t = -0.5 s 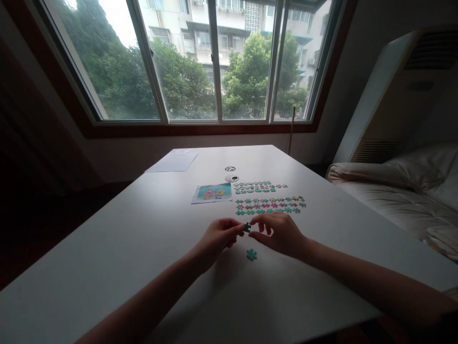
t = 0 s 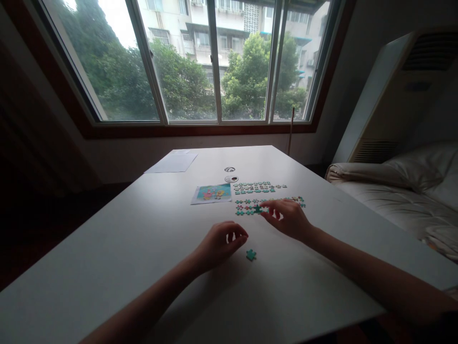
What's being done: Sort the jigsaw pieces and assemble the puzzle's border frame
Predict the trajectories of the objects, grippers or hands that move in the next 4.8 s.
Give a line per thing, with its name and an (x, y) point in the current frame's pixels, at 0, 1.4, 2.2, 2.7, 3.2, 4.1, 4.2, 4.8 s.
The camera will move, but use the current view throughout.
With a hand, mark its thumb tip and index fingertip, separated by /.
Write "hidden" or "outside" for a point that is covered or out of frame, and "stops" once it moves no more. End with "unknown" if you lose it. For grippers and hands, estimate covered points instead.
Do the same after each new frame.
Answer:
green jigsaw piece: (258, 209) (273, 188) (277, 189) stops
green jigsaw piece: (251, 254) (241, 253) (244, 250) (251, 246) (253, 244) (251, 231) (251, 231) (265, 204)
left hand: (245, 239)/(247, 240) (240, 256)/(248, 252) (242, 259)/(250, 251) (246, 251)/(251, 248) (247, 248)/(250, 247) (250, 233)/(247, 238) (249, 234)/(247, 238) (232, 235)/(231, 239)
right hand: (264, 214)/(261, 208) (276, 190)/(276, 188) (263, 212)/(261, 211) (255, 253)/(255, 245) (257, 248)/(255, 243) (257, 232)/(257, 231) (258, 233)/(257, 231) (273, 206)/(272, 206)

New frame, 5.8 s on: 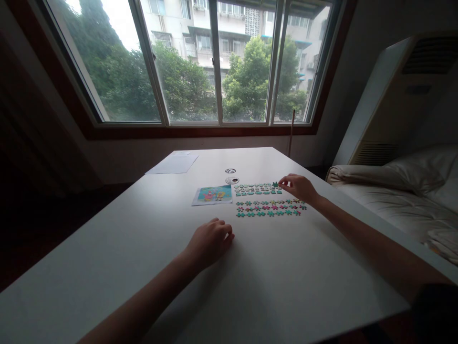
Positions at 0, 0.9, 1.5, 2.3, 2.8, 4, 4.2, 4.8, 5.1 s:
cartoon reference picture: (213, 195) (213, 195) (215, 192) (206, 213) (206, 219) (211, 218) (212, 218) (206, 214) (206, 214)
left hand: (230, 235)/(229, 241) (232, 232)/(232, 235) (219, 210)/(217, 199) (210, 251)/(208, 229) (194, 243)/(194, 226) (184, 225)/(187, 212) unknown
right hand: (280, 186)/(280, 186) (279, 181)/(279, 181) (265, 236)/(260, 237) (234, 261)/(225, 228) (232, 263)/(223, 234) (237, 262)/(226, 236) (237, 263)/(226, 238) (260, 181)/(257, 182) (254, 185)/(253, 184)

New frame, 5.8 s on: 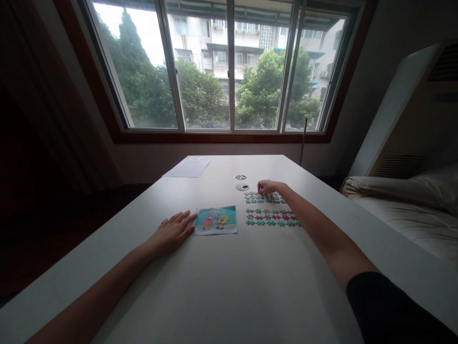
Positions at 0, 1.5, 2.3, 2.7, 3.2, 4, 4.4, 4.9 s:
teal corner jigsaw piece: (260, 193) (252, 235) (251, 236) (251, 237) (252, 237) (246, 231) stops
teal corner jigsaw piece: (248, 202) (248, 202) (248, 202) (248, 202) (248, 202) (248, 202) (246, 200) (260, 216)
left hand: (193, 227)/(196, 214) (244, 248)/(251, 238) (244, 248)/(250, 239) (244, 249)/(250, 239) (244, 249)/(253, 238) (240, 245)/(249, 235) stops
right hand: (257, 191)/(257, 190) (259, 238)/(257, 236) (261, 239)/(255, 240) (261, 242)/(254, 242) (263, 241)/(255, 241) (247, 200)/(246, 199) (247, 203)/(246, 199) (261, 220)/(260, 217)

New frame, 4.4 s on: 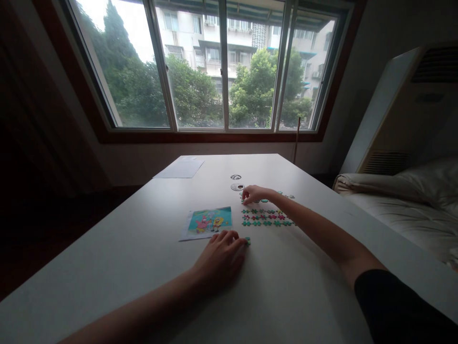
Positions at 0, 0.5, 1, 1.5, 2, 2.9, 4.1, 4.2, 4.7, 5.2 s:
teal corner jigsaw piece: (244, 202) (260, 220) (278, 239) stops
light green corner jigsaw piece: (291, 197) (291, 197) (291, 197) (291, 197) (291, 197) (292, 198) (265, 240) (265, 253) stops
right hand: (246, 205)/(244, 201) (263, 225)/(261, 221) (282, 238)/(277, 233) (282, 243)/(279, 237) (283, 242)/(279, 237) (292, 202)/(290, 202) (268, 245)/(267, 239) (268, 259)/(266, 252) (278, 198)/(278, 197) (271, 200)/(274, 198)

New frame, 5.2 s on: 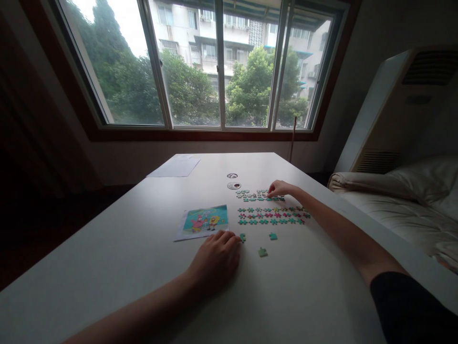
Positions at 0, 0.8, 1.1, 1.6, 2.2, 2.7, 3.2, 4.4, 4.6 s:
light green corner jigsaw piece: (263, 252) (263, 252) (264, 253) (265, 254) (280, 261) (284, 266) stops
light green corner jigsaw piece: (270, 195) (257, 234) (250, 259) (247, 261) (244, 262) (251, 265) (252, 269) stops
left hand: (235, 253)/(242, 245) (235, 255)/(242, 248) (235, 259)/(242, 257) (251, 295)/(264, 272) (244, 295)/(256, 272) (248, 297)/(260, 278) (250, 297)/(260, 283) stops
right hand: (268, 199)/(270, 196) (258, 237)/(258, 232) (256, 266)/(252, 258) (278, 262)/(266, 257) (295, 271)/(291, 267) (294, 274)/(285, 268) (294, 279)/(291, 269) (299, 283)/(294, 266) (299, 282)/(293, 267)

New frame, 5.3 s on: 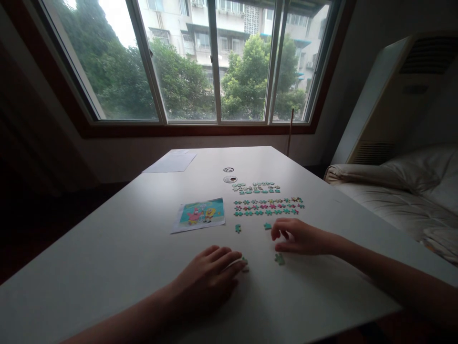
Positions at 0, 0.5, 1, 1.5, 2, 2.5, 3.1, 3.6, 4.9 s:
green edge jigsaw piece: (243, 184) (243, 184) (243, 184) (243, 184) (243, 184) (243, 184) (243, 184) (279, 230) (280, 225)
left hand: (235, 278)/(247, 268) (233, 260)/(243, 234) (234, 260)/(243, 234) (232, 259)/(240, 233) (221, 256)/(231, 239) (218, 255)/(229, 239) (213, 257)/(226, 241) (220, 258)/(232, 243) (234, 181)/(233, 179)
right hand: (278, 251)/(275, 242) (276, 234)/(266, 229) (276, 233)/(265, 229) (270, 220)/(263, 218) (249, 184)/(244, 184) (239, 186)/(237, 184) (240, 185)/(241, 182) (278, 231)/(277, 228) (282, 218)/(281, 221)

